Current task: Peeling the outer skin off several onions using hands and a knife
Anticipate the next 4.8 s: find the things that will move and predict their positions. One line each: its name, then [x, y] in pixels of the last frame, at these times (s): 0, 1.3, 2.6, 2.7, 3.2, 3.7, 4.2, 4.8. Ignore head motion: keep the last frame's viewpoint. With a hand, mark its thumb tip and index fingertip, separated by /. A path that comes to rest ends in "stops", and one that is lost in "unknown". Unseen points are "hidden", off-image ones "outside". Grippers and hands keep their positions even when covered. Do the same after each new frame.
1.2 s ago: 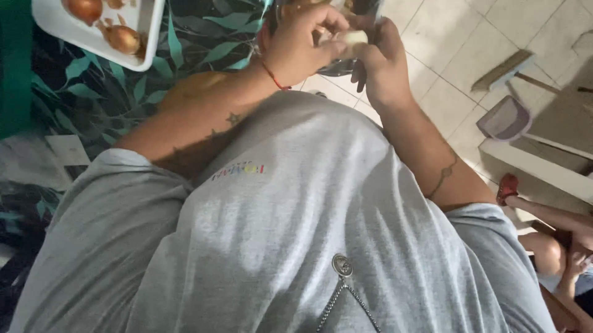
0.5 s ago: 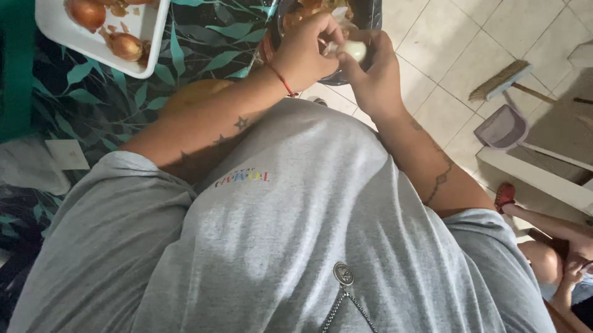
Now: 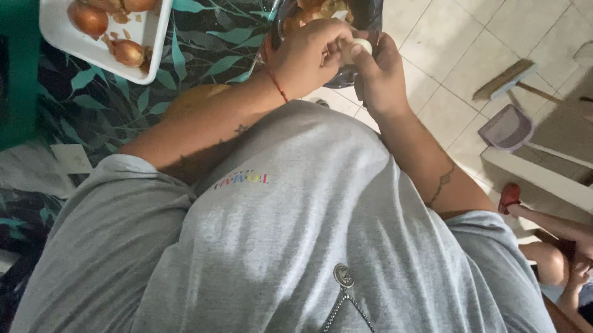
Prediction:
peeled white onion: [358, 49] [389, 37] [178, 131] [174, 128] [178, 126] [178, 132] [193, 143] [194, 149]
kitchen knife: hidden [418, 20] [200, 132] [191, 131] [198, 126] [202, 138] [212, 150] [212, 142]
left hand: [336, 54]/[349, 45] [344, 15]/[347, 33] [192, 137]/[165, 125] [191, 138]/[161, 125] [186, 130]/[171, 128] [180, 135]/[172, 138] [187, 162]/[189, 156] [187, 156]/[191, 141]
right hand: [356, 45]/[358, 39] [411, 20]/[391, 34] [224, 149]/[230, 142] [221, 146]/[230, 147] [220, 145]/[224, 141] [221, 157]/[230, 151] [235, 163]/[244, 162] [222, 151]/[220, 140]

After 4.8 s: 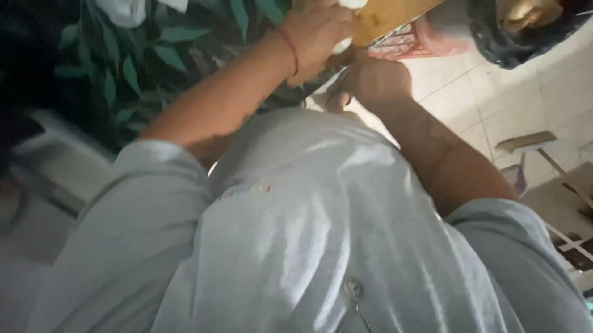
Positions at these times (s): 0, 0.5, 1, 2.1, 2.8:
peeled white onion: [342, 43] [341, 31] hidden [336, 35] [336, 37]
kitchen knife: [354, 48] [355, 42] [355, 35] [344, 43] [341, 50]
peeled onion half: [353, 3] hidden hidden outside outside
left hand: [324, 49]/[347, 31] [317, 56]/[324, 50] unknown
right hand: [361, 65]/[362, 51] [365, 59]/[370, 54] [369, 66]/[372, 62] [363, 86]/[362, 78] [354, 82]/[354, 76]

